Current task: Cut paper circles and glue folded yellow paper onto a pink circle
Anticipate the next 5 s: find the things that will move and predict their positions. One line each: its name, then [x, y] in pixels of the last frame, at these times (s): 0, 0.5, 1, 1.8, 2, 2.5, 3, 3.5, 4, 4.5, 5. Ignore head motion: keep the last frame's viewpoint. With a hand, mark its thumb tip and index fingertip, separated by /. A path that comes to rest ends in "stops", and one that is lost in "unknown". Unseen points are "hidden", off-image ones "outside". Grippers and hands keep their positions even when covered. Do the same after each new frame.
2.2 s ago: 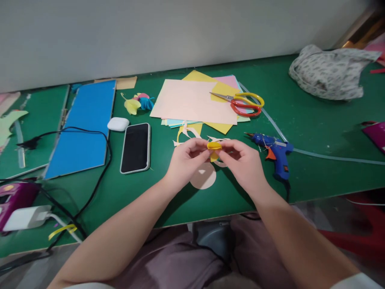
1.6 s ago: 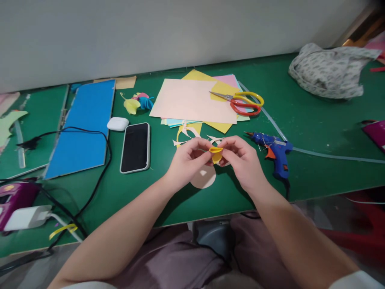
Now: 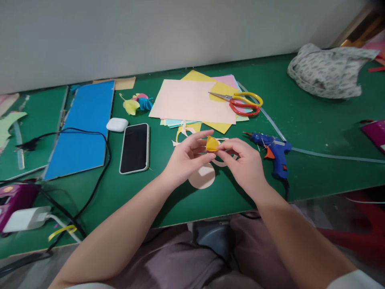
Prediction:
folded yellow paper circle: [212, 144] [210, 147] [211, 149] [211, 150] [213, 151] [215, 151] [218, 151] [218, 150] [218, 151] [216, 151] [215, 150]
left hand: [216, 157]/[213, 132] [212, 152]/[209, 141] [213, 154]/[213, 136] [214, 156]/[214, 138] [212, 156]/[216, 147] [213, 154]/[216, 147] [212, 153]/[214, 148] [210, 151]/[212, 147] [212, 154]/[213, 147] [212, 152]/[213, 147] [212, 149]/[211, 146]

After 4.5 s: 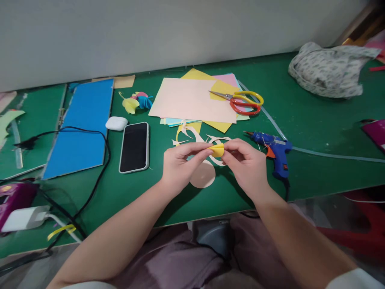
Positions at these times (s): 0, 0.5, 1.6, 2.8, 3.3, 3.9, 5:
left hand: [213, 151]/[214, 146] [212, 148]/[212, 145] [216, 151]/[209, 141] [210, 153]/[209, 138] [213, 158]/[218, 142] [216, 160]/[215, 138] [213, 152]/[213, 146]
right hand: [220, 152]/[219, 151] [219, 150]/[217, 150] [215, 152]/[217, 156] [223, 144]/[220, 145] [216, 153]/[217, 150] [217, 152]/[217, 150] [222, 147]/[220, 150]

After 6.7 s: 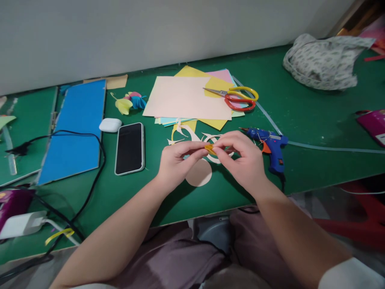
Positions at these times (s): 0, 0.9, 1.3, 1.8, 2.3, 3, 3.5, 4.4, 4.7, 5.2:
left hand: [208, 152]/[210, 146] [205, 147]/[204, 147] [203, 144]/[201, 143] [209, 151]/[205, 147] [208, 150]/[205, 146] [208, 153]/[211, 148] [206, 151]/[211, 148] [208, 153]/[210, 151] [205, 147]/[204, 147] [207, 147]/[206, 150]
right hand: [217, 147]/[214, 151] [213, 150]/[215, 141] [209, 151]/[214, 137] [213, 149]/[216, 138] [212, 150]/[215, 146] [216, 149]/[215, 150] [216, 149]/[215, 153] [213, 151]/[213, 151] stops

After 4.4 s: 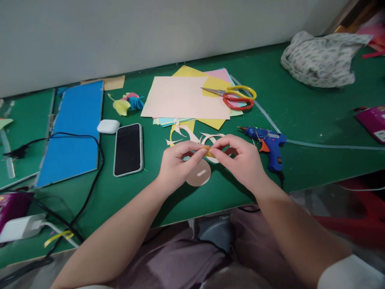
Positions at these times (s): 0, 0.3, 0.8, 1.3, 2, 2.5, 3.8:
left hand: [207, 152]/[208, 151] [203, 147]/[202, 147] [205, 147]/[204, 150] [203, 145]/[202, 148] [205, 146]/[202, 148] [207, 148]/[203, 149] [206, 151]/[205, 154]

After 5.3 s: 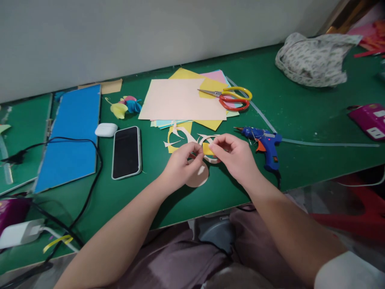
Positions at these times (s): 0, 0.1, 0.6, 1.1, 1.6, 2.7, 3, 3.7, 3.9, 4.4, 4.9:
folded yellow paper circle: [208, 149] [208, 149] [206, 150] [204, 151] [202, 149] [204, 148] [201, 142] [205, 146] [205, 147] [205, 149] [201, 146]
left hand: [203, 154]/[203, 158] [202, 153]/[203, 157] [201, 154]/[201, 156] [199, 151]/[200, 152] [198, 149]/[197, 148] [201, 149]/[203, 147] [196, 145]/[197, 144] [202, 150]/[203, 147] [200, 151]/[203, 145] [199, 152]/[203, 148] [199, 148]/[197, 145]
right hand: [210, 145]/[212, 148] [210, 145]/[213, 149] [208, 147]/[211, 150] [207, 149]/[210, 152] [207, 150]/[206, 150] [210, 148]/[208, 150] [214, 142]/[213, 139] [206, 149]/[205, 144] [207, 148]/[205, 145] [208, 150]/[205, 145] [212, 147]/[209, 148]

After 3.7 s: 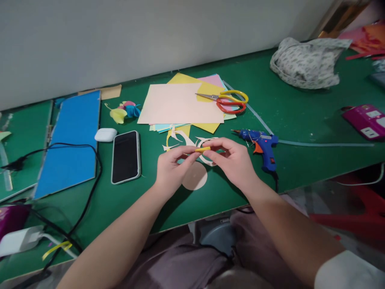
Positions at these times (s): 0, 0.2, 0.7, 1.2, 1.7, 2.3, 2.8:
left hand: [199, 153]/[201, 150] [198, 154]/[200, 149] [197, 156]/[201, 152] [196, 152]/[195, 149] [198, 153]/[199, 149] [197, 151]/[194, 151] [195, 151]/[193, 152]

